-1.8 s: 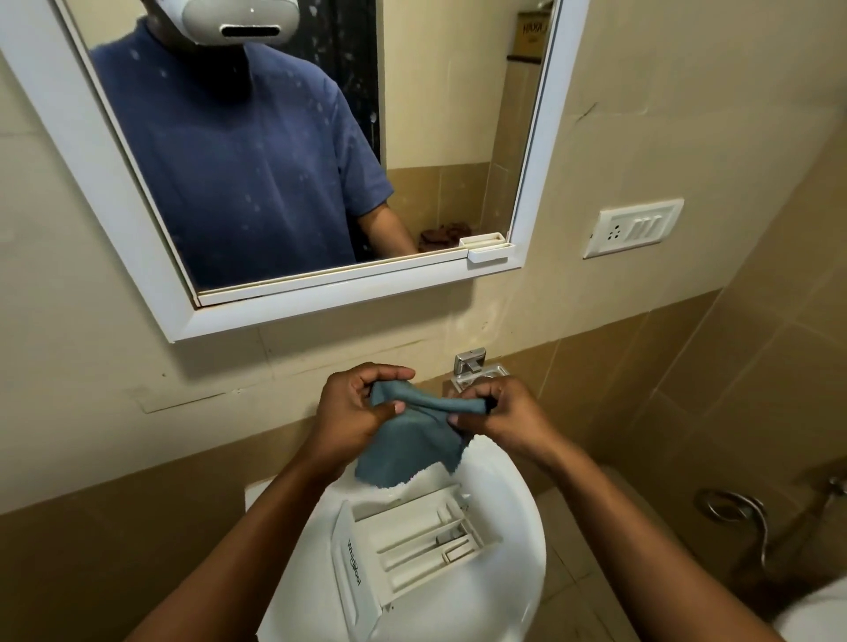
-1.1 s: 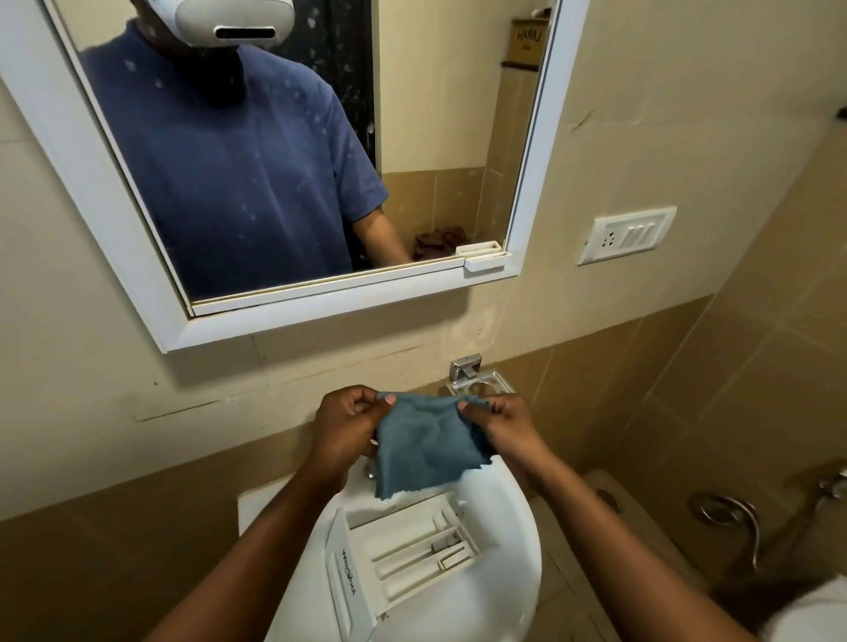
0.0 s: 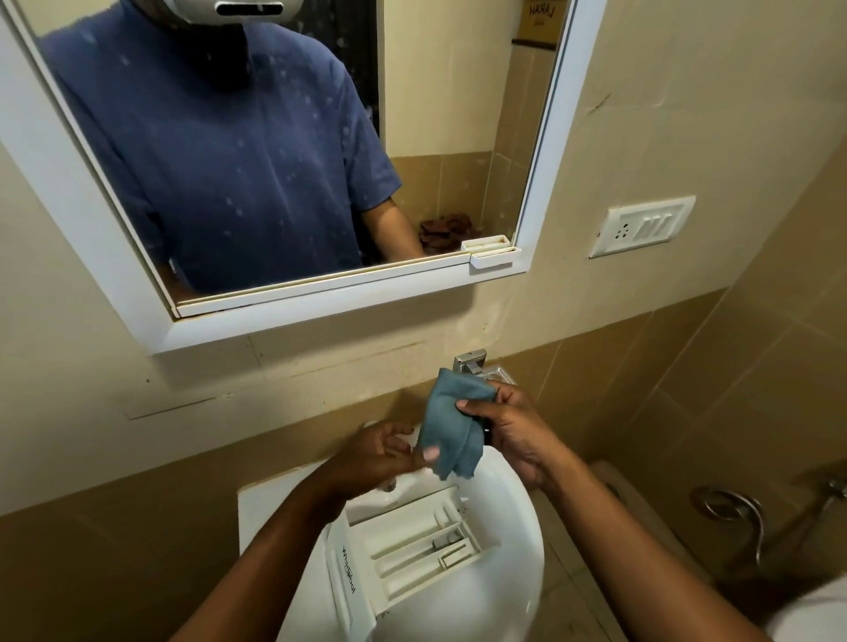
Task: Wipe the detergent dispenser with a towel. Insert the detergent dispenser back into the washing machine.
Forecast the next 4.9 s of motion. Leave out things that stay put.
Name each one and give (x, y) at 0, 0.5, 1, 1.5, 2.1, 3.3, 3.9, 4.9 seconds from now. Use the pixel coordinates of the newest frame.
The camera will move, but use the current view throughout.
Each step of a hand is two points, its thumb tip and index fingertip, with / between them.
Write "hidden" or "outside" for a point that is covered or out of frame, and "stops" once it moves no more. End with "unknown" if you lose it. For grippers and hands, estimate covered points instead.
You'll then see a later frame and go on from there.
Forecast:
teal cloth: (451, 424) (489, 451) (486, 384) (487, 389) (486, 388) (486, 388) hidden hidden
white detergent dispenser drawer: (404, 555) (404, 555) (404, 555) (404, 555) (404, 555) (375, 594) outside hidden
left hand: (440, 455)/(420, 432) (459, 453)/(457, 438) (458, 400)/(465, 395) (451, 430)/(460, 407) (330, 500)/(337, 489) (286, 614)/(273, 605) unknown
right hand: (462, 407)/(455, 393) (513, 455)/(509, 436) (522, 389)/(506, 380) (521, 403)/(506, 379) (493, 504)/(479, 484) (402, 500)/(407, 526) outside unknown

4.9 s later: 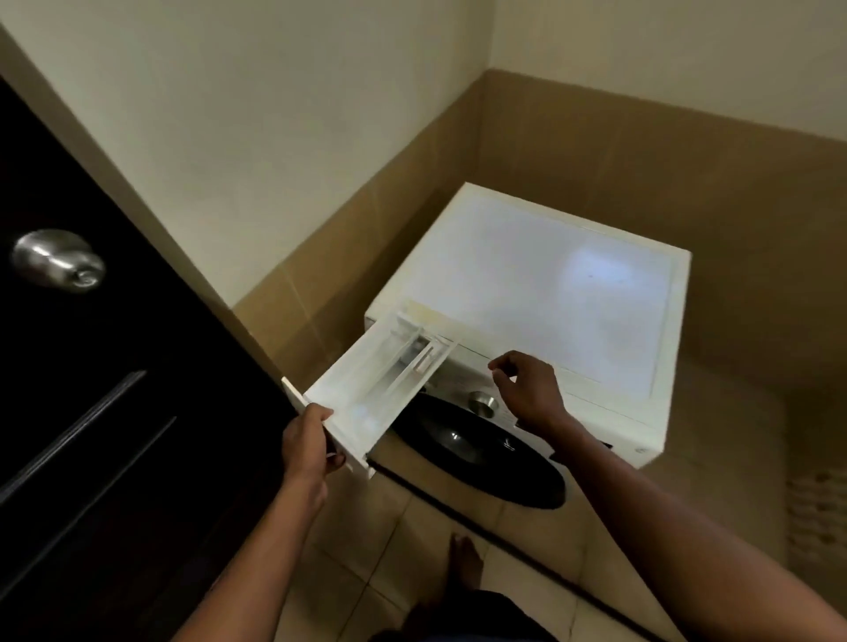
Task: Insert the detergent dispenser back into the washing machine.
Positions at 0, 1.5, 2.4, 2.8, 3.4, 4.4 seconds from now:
white detergent dispenser drawer: (377, 381) (381, 401) (396, 399) (402, 389) (414, 380) (415, 367)
left hand: (330, 412)/(334, 412) (327, 408)/(317, 413) (360, 410)/(351, 414) (340, 389)/(355, 397) (380, 373)/(384, 371) (412, 340)/(410, 347)
right hand: (498, 375)/(491, 370) (471, 361)/(458, 339) (465, 364)/(458, 337) (463, 363)/(456, 336) (461, 363)/(456, 334) (475, 372)/(456, 334)

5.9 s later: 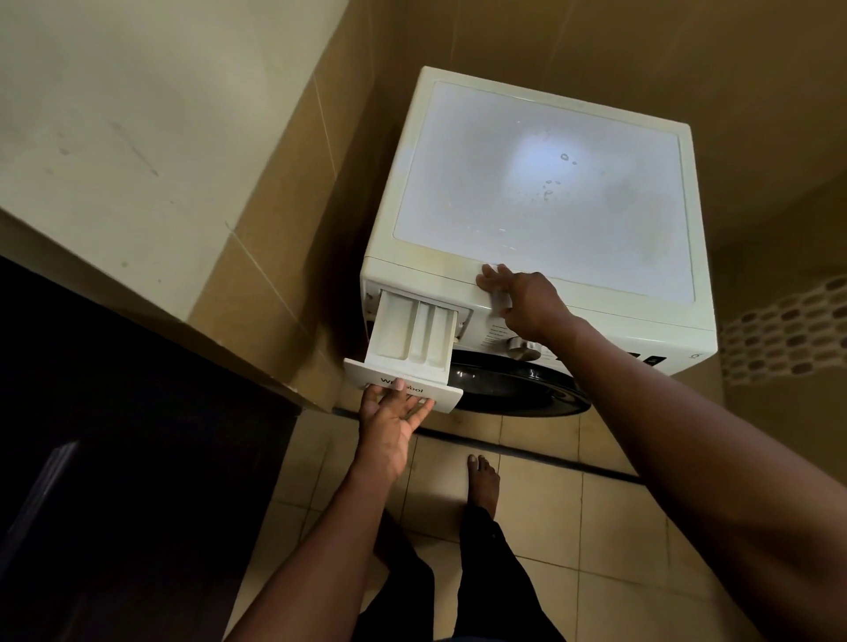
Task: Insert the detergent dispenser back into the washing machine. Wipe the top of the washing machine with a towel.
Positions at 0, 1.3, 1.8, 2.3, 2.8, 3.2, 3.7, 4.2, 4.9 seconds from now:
white detergent dispenser drawer: (410, 344) (412, 339) (410, 348) (414, 327) (416, 308) stops
left hand: (409, 387)/(400, 386) (405, 378)/(402, 368) (399, 398)/(396, 383) (411, 357)/(404, 350) (416, 308)/(409, 311) (434, 321)/(435, 325) (570, 330)/(568, 313) outside outside
right hand: (516, 309)/(479, 279) (511, 316)/(480, 280) (511, 313)/(479, 281) (517, 314)/(481, 282) (511, 318)/(480, 279) (511, 321)/(485, 275) (670, 409)/(666, 361) outside outside

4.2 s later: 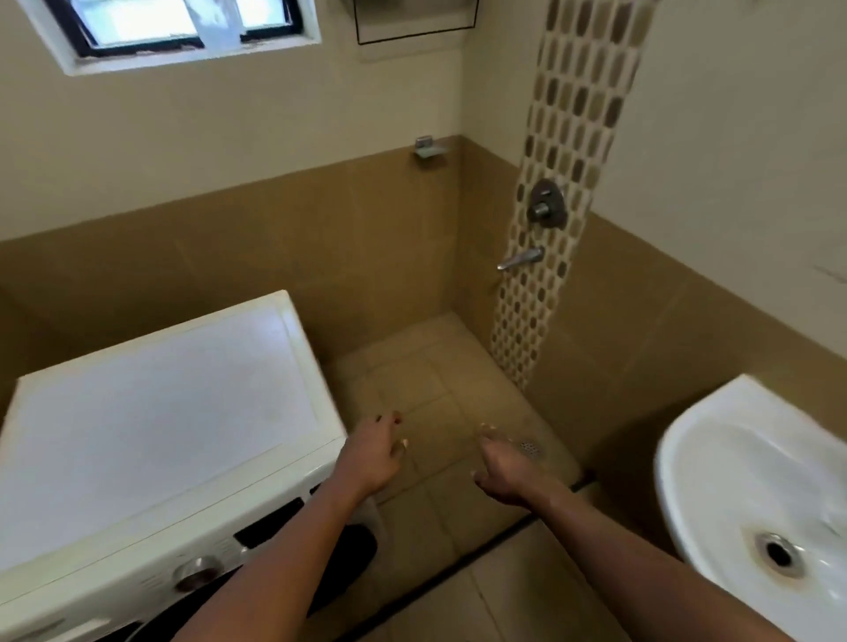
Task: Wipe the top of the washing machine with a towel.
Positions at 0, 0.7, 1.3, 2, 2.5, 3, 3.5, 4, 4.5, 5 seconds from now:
red and white checkered towel: hidden outside outside outside outside (366, 132) (336, 231) (311, 384) (145, 573) (156, 550)
left hand: (405, 439)/(400, 417) (403, 226)/(387, 212) (350, 39)/(334, 25) (336, 6)/outside outside (353, 92)/(353, 94) (325, 213)/(328, 217) (285, 343)/(276, 344) (116, 514)/(121, 517) (139, 459)/(163, 472)
right hand: (475, 472)/(479, 434) (443, 246)/(444, 213) (404, 58)/(399, 26) outside outside (365, 50)/(356, 67) (343, 234)/(340, 222) (279, 354)/(272, 365) (161, 490)/(145, 537) (125, 504)/(144, 520)

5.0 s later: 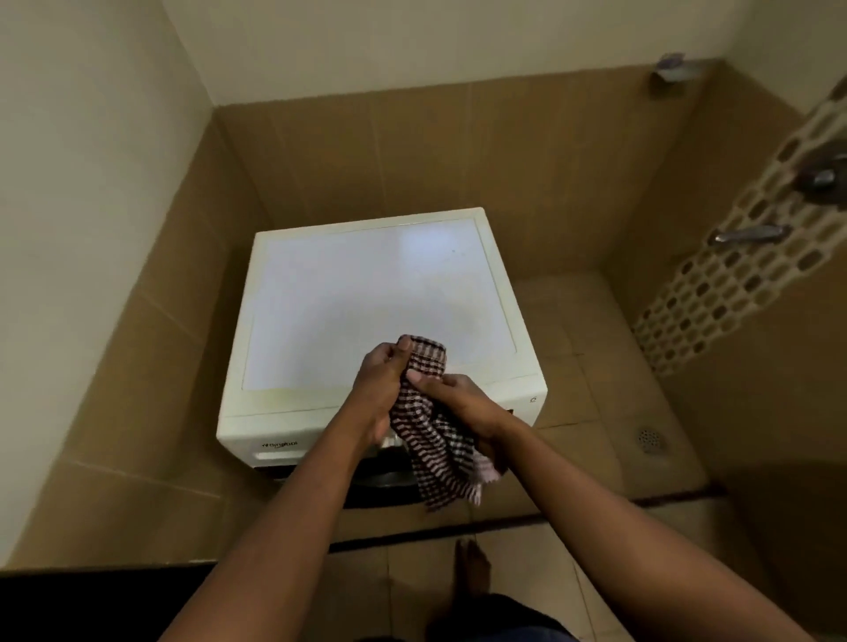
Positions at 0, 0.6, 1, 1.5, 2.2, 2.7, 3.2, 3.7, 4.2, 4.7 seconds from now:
red and white checkered towel: (434, 426) (370, 279) (368, 311) (347, 263) (322, 240) (298, 237) (261, 243) (276, 229) (321, 224) (370, 231)
left hand: (407, 340)/(417, 357) (375, 309)/(374, 320) (309, 289)/(307, 295) (266, 287)/(255, 276) (255, 289)/(249, 274) (247, 289)/(244, 286) (244, 288)/(248, 294) (247, 289)/(244, 290) (252, 294)/(245, 288) (252, 299)/(243, 284)
right hand: (411, 378)/(406, 395) (427, 274)/(438, 273) (357, 315)/(375, 311) (342, 275)/(352, 255) (325, 257)/(332, 237) (293, 251)/(302, 231) (234, 264)/(236, 252) (270, 255)/(272, 238) (320, 236)/(335, 217) (366, 236)/(388, 221)

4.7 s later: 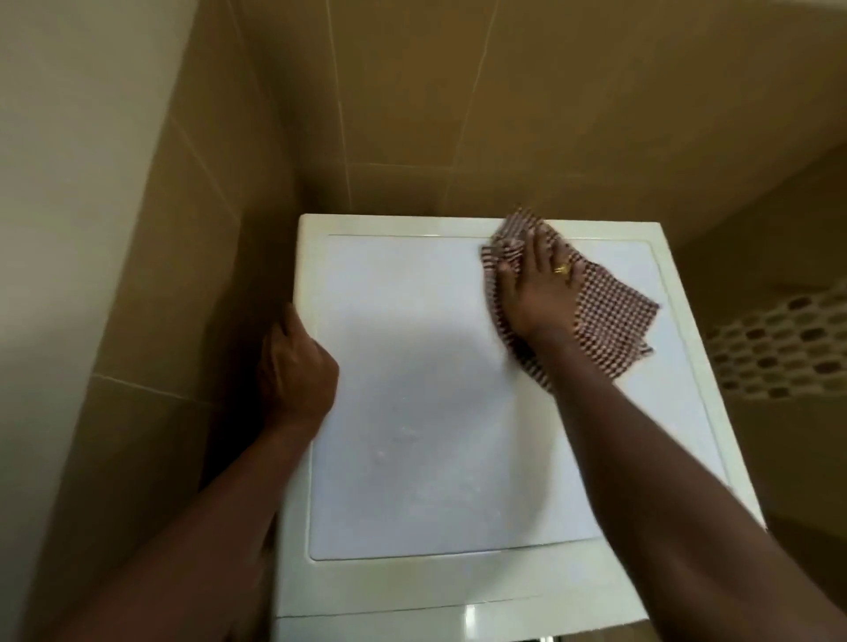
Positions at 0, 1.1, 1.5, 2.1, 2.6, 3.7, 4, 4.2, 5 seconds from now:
red and white checkered towel: (569, 300) (649, 282) (659, 333) (681, 393) (690, 496) (645, 529) (640, 534) (582, 565) (481, 462)
left hand: (303, 349)/(284, 316) (538, 321)/(554, 284) (549, 311)/(548, 297) (527, 336)/(546, 288) (520, 428)/(547, 392) (347, 513)/(311, 459) (311, 509)/(278, 465) (292, 503)/(263, 466) (277, 497)/(250, 475)
right hand: (504, 265)/(533, 236) (628, 240)/(650, 216) (636, 319)/(655, 281) (623, 359)/(648, 324) (603, 474)/(628, 416) (585, 493)/(638, 446) (587, 497)/(638, 453) (502, 562)/(541, 487) (411, 441)/(427, 380)

